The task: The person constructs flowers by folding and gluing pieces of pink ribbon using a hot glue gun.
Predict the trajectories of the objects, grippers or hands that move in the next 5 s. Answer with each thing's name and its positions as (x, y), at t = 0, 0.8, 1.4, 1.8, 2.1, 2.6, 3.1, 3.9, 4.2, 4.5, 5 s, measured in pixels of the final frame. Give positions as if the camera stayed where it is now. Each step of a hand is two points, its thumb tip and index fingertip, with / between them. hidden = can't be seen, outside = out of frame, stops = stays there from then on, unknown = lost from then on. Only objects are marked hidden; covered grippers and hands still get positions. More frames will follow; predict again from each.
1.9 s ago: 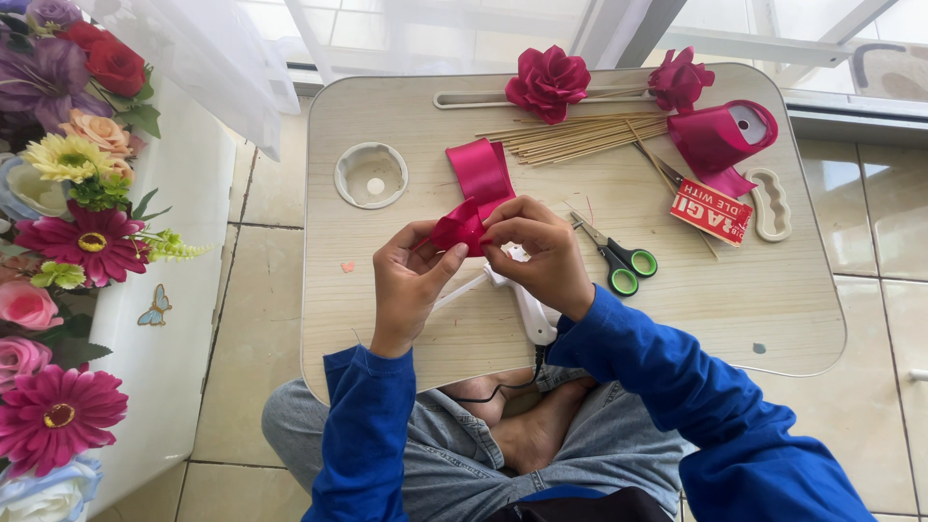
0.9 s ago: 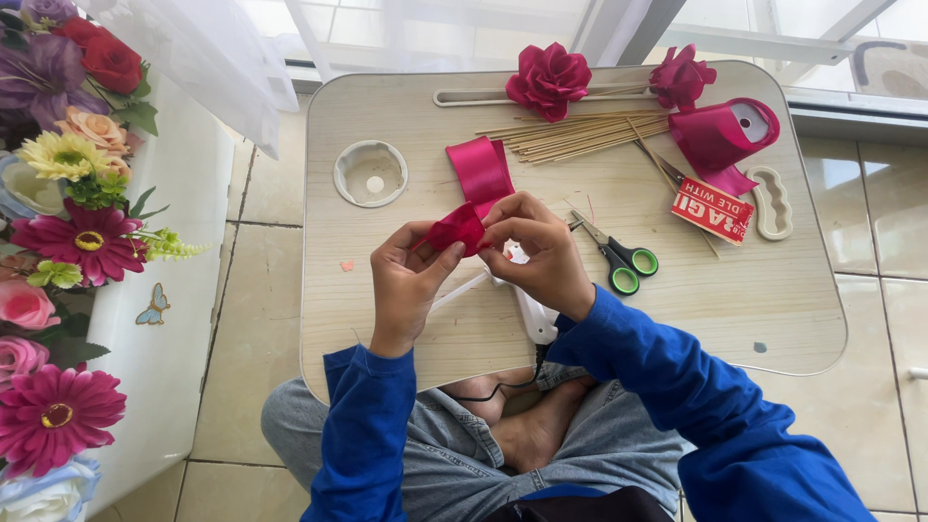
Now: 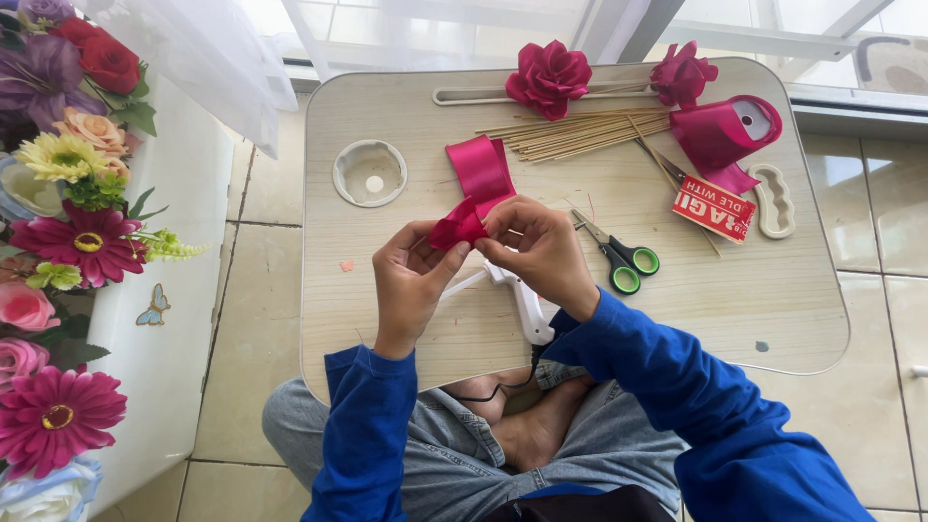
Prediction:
folded pink ribbon petal: (460, 226) (458, 228) (459, 228) (457, 229) (456, 231) (455, 232) (461, 241) (462, 250) stops
left hand: (472, 249)/(455, 224) (471, 249)/(456, 224) (472, 250)/(456, 225) (473, 249)/(458, 227) (470, 245)/(456, 232) (472, 244)/(455, 227) (470, 240)/(457, 228) (463, 232)/(457, 233) (465, 234)/(459, 235) (462, 236)/(455, 239) (454, 232)/(454, 233)
right hand: (475, 245)/(486, 234) (474, 244)/(474, 223) (470, 243)/(474, 235) (469, 243)/(471, 238) (469, 244)/(472, 238) (472, 248)/(473, 237) (475, 243)/(476, 222) (469, 260)/(465, 219) (466, 270)/(461, 222) stops

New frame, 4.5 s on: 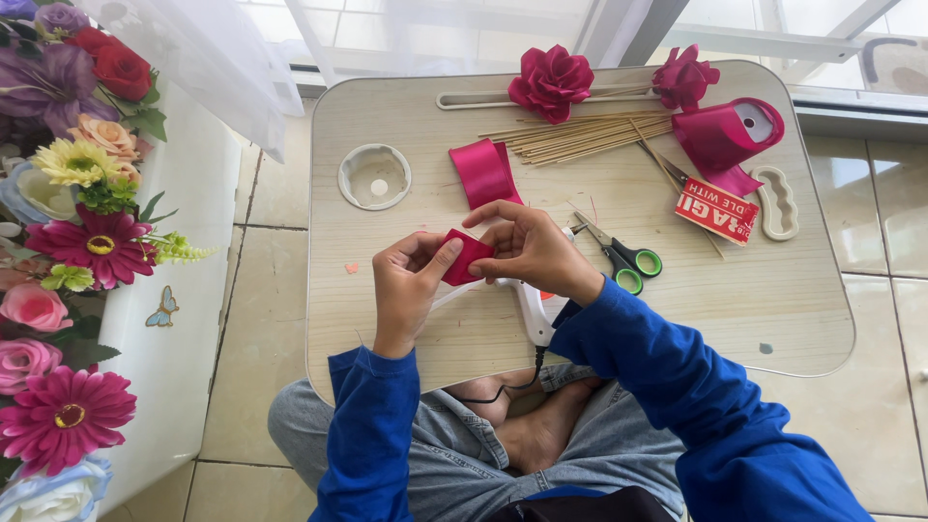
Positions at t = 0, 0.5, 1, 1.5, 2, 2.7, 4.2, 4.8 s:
folded pink ribbon petal: (464, 255) (462, 253) (464, 250) (464, 243) (468, 223) (462, 224) (457, 232) (448, 234)
left hand: (464, 239)/(458, 241) (456, 234)/(457, 236) (456, 233)/(455, 236) (459, 232)/(458, 233) (453, 233)/(432, 209) (457, 236)/(439, 222) (483, 246)/(464, 225) (477, 242)/(466, 238)
right hand: (470, 276)/(463, 227) (474, 273)/(466, 226) (468, 275)/(460, 233) (471, 249)/(468, 233) (487, 224)/(483, 222) (482, 228)/(486, 201) (474, 230)/(478, 214) (472, 226)/(472, 225)

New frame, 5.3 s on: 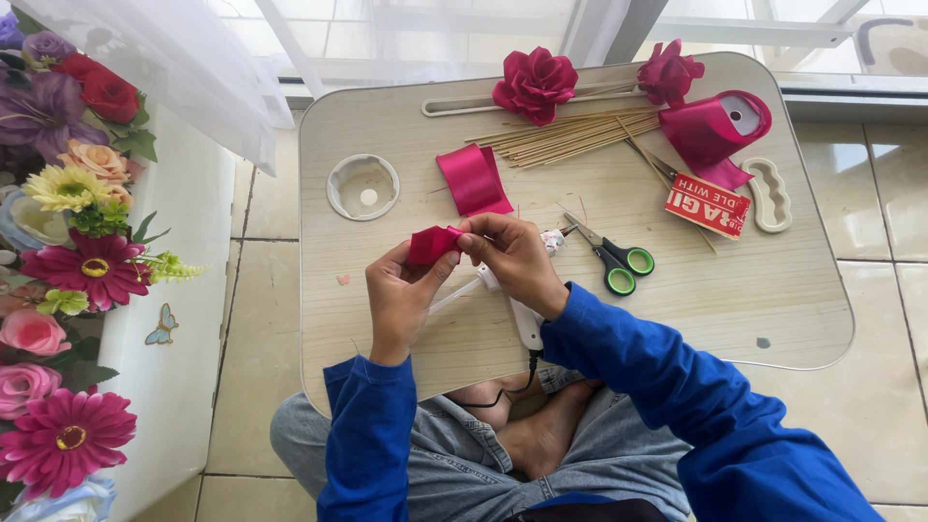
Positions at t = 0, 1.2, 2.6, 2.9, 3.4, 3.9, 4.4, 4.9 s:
folded pink ribbon petal: (432, 245) (436, 245) (445, 248) (444, 253) (443, 257) (443, 263) (446, 255) (449, 251)
left hand: (465, 253)/(448, 243) (460, 249)/(447, 248) (443, 244)/(431, 229) (445, 244)/(436, 235) (455, 251)/(440, 237) (456, 260)/(438, 238) (455, 253)/(439, 232) (446, 245)/(437, 237)

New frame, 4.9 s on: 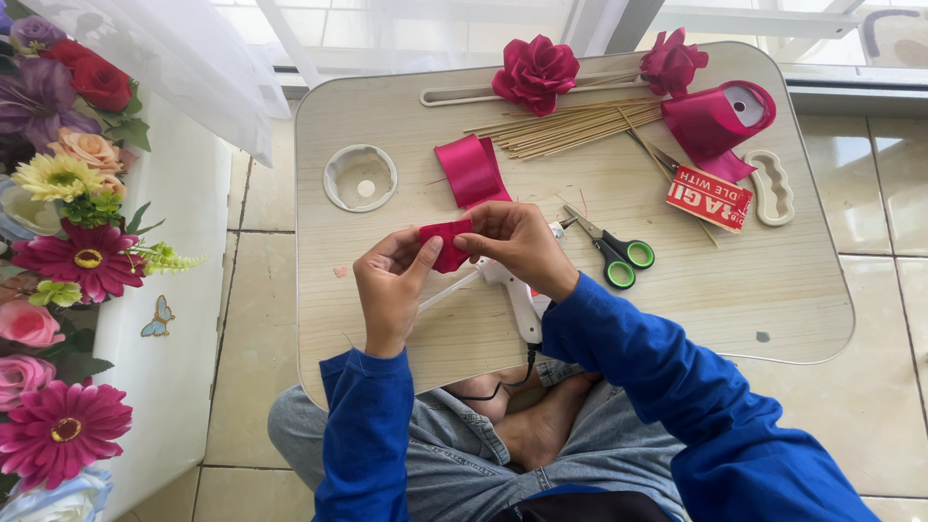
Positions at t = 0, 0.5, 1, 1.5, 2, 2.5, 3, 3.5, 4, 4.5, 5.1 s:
folded pink ribbon petal: (447, 244) (448, 249) (442, 227) (434, 224) (435, 226) (449, 221) (434, 230) (435, 229) (429, 250) (438, 253) (440, 243)
left hand: (444, 238)/(435, 229) (445, 240)/(437, 232) (426, 231)/(421, 220) (427, 239)/(402, 215) (433, 235)/(406, 215) (454, 244)/(431, 231) (448, 243)/(430, 223) (444, 243)/(434, 225) (443, 246)/(431, 233) (451, 249)/(444, 238) (452, 254)/(446, 239)
right hand: (455, 243)/(454, 225) (455, 252)/(454, 233) (463, 231)/(461, 224) (453, 241)/(456, 205) (451, 239)/(451, 228) (454, 230)/(458, 222) (447, 251)/(446, 230) (459, 236)/(450, 232) (456, 252)/(450, 243) (462, 245)/(455, 243) (462, 241)/(457, 241)

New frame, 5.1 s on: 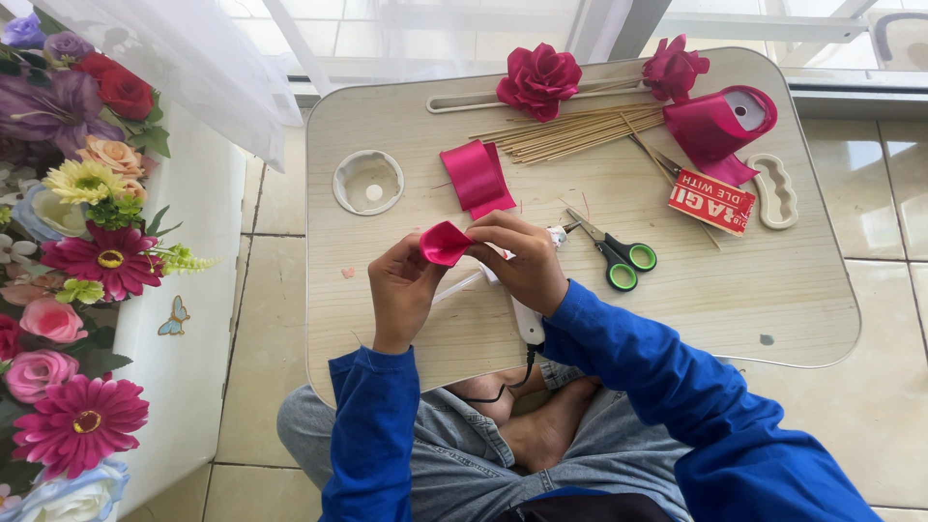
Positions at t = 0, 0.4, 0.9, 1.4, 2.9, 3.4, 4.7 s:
folded pink ribbon petal: (444, 244) (442, 245) (440, 250) (440, 251) (441, 244) (426, 234) (440, 236)
white hot glue gun: (521, 276) (521, 276) (521, 276) (521, 276) (521, 276) (521, 276) (500, 306)
left hand: (456, 254)/(450, 239) (454, 255)/(448, 240) (453, 253)/(447, 241) (453, 251)/(446, 243) (428, 249)/(423, 229) (411, 238)/(403, 226) (423, 240)/(417, 227)
right hand: (465, 241)/(460, 241) (463, 245)/(457, 244) (465, 247)/(461, 245) (466, 248)/(461, 251) (471, 241)/(462, 241) (493, 304)/(560, 270) (490, 334)/(490, 324)

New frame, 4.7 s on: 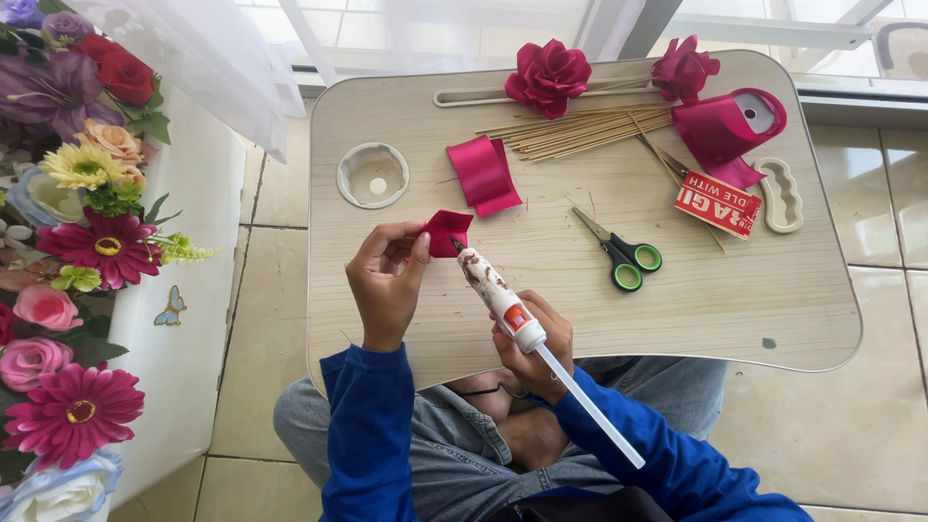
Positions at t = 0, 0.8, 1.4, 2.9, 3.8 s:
white hot glue gun: (506, 304) (509, 304) (511, 304) (517, 298) (517, 285)
right hand: (496, 333)/(495, 323) (500, 327)/(498, 320) (498, 325)/(496, 320) (507, 319)/(504, 317) (510, 310)/(535, 284)

